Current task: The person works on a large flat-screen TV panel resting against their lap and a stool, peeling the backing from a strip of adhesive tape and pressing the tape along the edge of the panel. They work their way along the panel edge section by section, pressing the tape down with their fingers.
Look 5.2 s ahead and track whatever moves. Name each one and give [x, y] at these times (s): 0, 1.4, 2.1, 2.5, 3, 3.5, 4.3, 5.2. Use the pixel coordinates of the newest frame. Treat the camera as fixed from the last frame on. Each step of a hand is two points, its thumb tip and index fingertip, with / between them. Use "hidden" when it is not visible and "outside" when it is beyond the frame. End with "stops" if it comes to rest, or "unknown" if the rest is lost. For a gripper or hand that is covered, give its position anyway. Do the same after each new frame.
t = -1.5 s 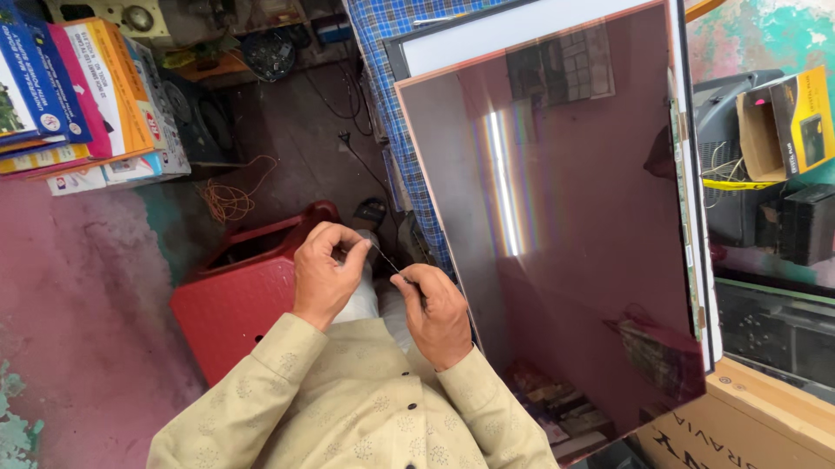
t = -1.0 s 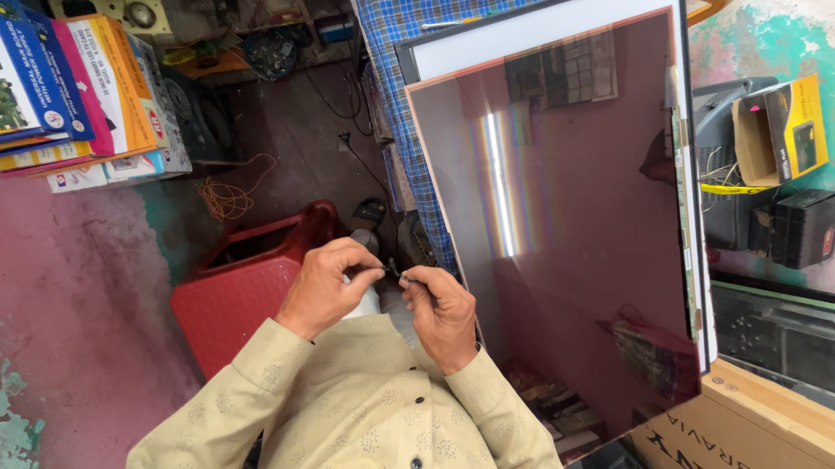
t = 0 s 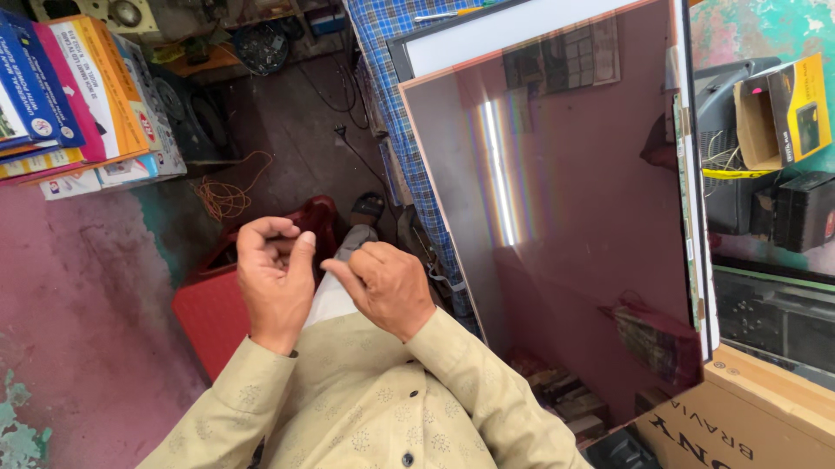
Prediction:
thin strip of adhesive tape: hidden hidden [440, 231] [443, 230] [445, 229] [439, 228] [447, 246] [453, 249]
left hand: [311, 236]/[288, 227] [395, 237]/[402, 226] [426, 228]/[446, 222] [422, 228]/[445, 224] [422, 225]/[447, 225] [423, 223]/[447, 224] [446, 234]/[448, 253] [448, 256]/[446, 259]
right hand: [330, 263]/[355, 270] [408, 283]/[411, 268] [443, 242]/[445, 229] [443, 241]/[446, 226] [448, 236]/[452, 225] [441, 230]/[451, 234] [449, 249]/[462, 249] [455, 251]/[461, 239]

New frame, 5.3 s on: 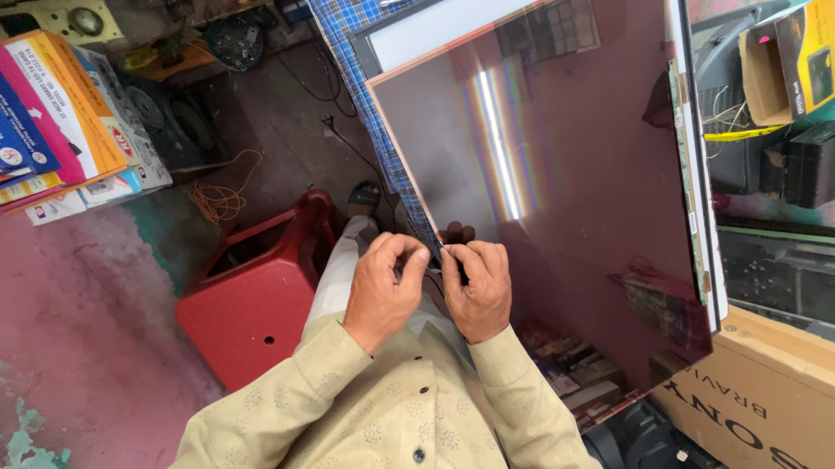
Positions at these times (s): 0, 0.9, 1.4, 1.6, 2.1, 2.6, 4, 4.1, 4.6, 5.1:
thin strip of adhesive tape: [436, 251] [451, 267] [415, 250] [417, 250] [438, 244] [447, 258] [452, 275] [452, 277] [458, 288] [458, 281]
left hand: [425, 255]/[424, 253] [441, 276]/[445, 264] [400, 251]/[388, 253] [401, 250]/[388, 254] [418, 255]/[430, 237] [434, 260]/[445, 254] [437, 285]/[450, 276] [438, 285]/[450, 275] [446, 283]/[458, 273] [445, 293]/[456, 278]
right hand: [444, 253]/[450, 247] [449, 269]/[454, 238] [440, 246]/[447, 246] [439, 246]/[448, 245] [444, 252]/[455, 252] [453, 263]/[462, 257] [454, 281]/[454, 261] [453, 279]/[452, 263] [463, 292]/[465, 281] [459, 283]/[458, 269]

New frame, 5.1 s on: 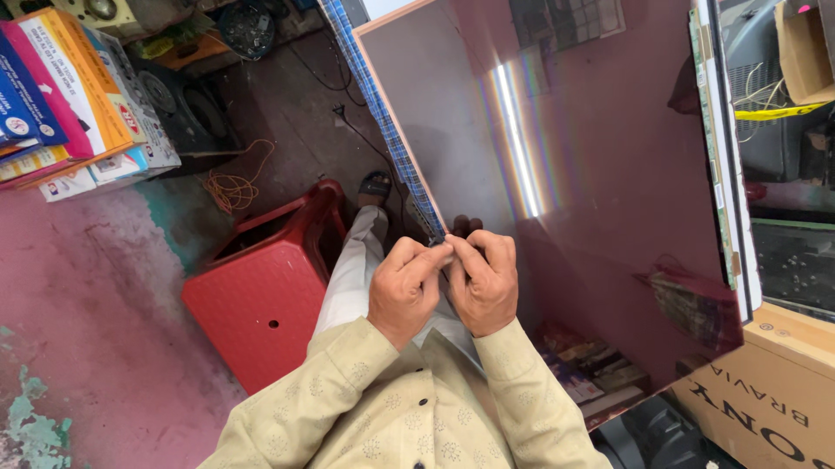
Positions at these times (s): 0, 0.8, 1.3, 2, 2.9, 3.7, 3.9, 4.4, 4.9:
thin strip of adhesive tape: [450, 246] [452, 250] [456, 255] [455, 265] [460, 266] [466, 275] [464, 275] [471, 287] [468, 287]
left hand: [436, 259]/[447, 242] [437, 263]/[449, 252] [439, 268]/[453, 246] [441, 278]/[455, 260] [447, 288]/[461, 275] [449, 292]/[464, 278] [449, 296]/[464, 284] [456, 298]/[469, 277] [456, 310]/[469, 296]
right hand: [452, 251]/[450, 234] [457, 259]/[454, 239] [458, 262]/[462, 255] [459, 269]/[455, 245] [467, 281]/[468, 256] [480, 297]/[487, 275] [467, 288]/[472, 264] [474, 296]/[479, 290] [470, 297]/[472, 273]

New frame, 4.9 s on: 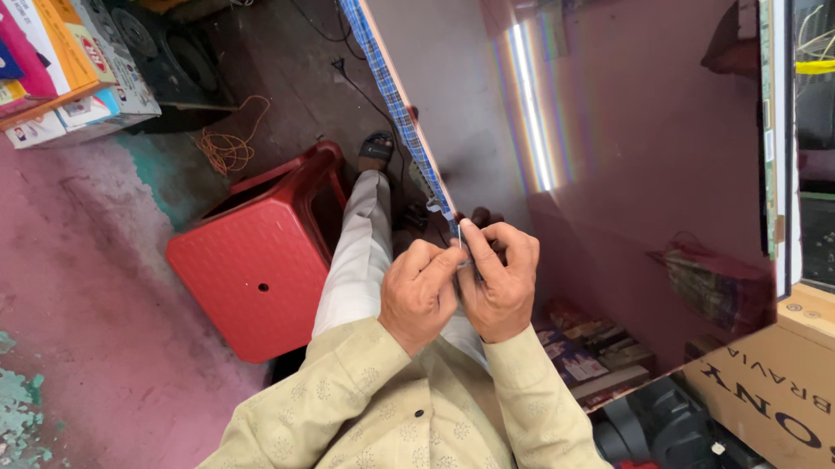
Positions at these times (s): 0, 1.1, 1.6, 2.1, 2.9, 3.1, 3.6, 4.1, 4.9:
thin strip of adhesive tape: [461, 240] [465, 250] [470, 253] [474, 262] [478, 278] [468, 286] hidden hidden [374, 270]
left hand: [446, 268]/[461, 250] [450, 273]/[464, 261] [446, 272]/[465, 242] [451, 275]/[466, 263] [460, 283]/[478, 266] [434, 285]/[450, 268] [390, 289]/[384, 295] [301, 224]/[285, 185] [359, 284]/[358, 255]
right hand: [463, 252]/[465, 222] [468, 263]/[475, 235] [472, 267]/[476, 255] [486, 278]/[492, 246] [480, 292]/[485, 281] [483, 296]/[490, 286] [431, 321]/[440, 330] [343, 253]/[341, 235] [387, 271]/[375, 262]

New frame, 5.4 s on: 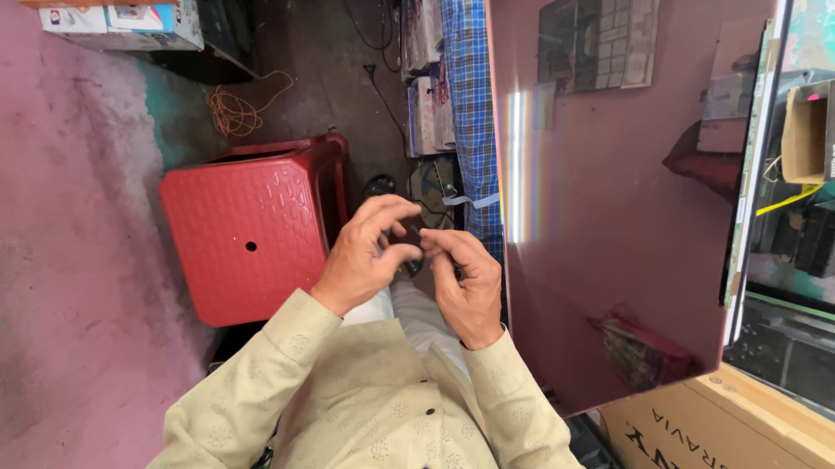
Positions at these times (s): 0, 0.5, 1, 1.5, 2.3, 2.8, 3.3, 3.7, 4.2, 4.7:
thin strip of adhesive tape: [421, 232] [421, 219] [474, 245] [516, 259] [521, 267] [527, 268] [528, 256] [521, 251] [526, 258] [528, 263]
left hand: [407, 246]/[410, 219] [373, 228]/[394, 201] [439, 206]/[435, 210] [517, 214]/[516, 224] [515, 219]/[514, 225] [511, 228]/[500, 233] [504, 233]/[493, 238] [509, 220]/[502, 231] [514, 229]/[504, 232] [511, 237]/[508, 237]
right hand: [436, 247]/[424, 231] [442, 248]/[443, 233] [497, 278]/[501, 271] [521, 298]/[525, 294] [538, 305]/[541, 299] [546, 304]/[550, 298] [546, 284]/[553, 275] [536, 282]/[543, 273] stops

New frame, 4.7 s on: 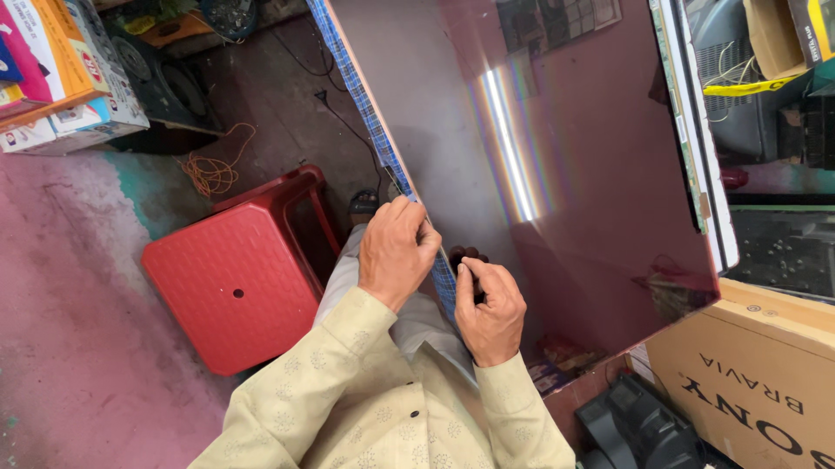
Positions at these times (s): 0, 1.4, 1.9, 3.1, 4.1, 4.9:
thin strip of adhesive tape: [446, 245] [434, 239] [432, 229] [435, 237] [425, 227] [436, 239]
left hand: [424, 225]/[418, 226] [424, 245]/[426, 235] [429, 218]/[419, 226] [429, 243]/[424, 242] [395, 235]/[387, 245] [427, 247]/[435, 230]
right hand: [463, 267]/[466, 257] [443, 246]/[447, 237] [400, 301]/[405, 292] [384, 304]/[391, 289] [422, 231]/[430, 225] [436, 246]/[446, 246]

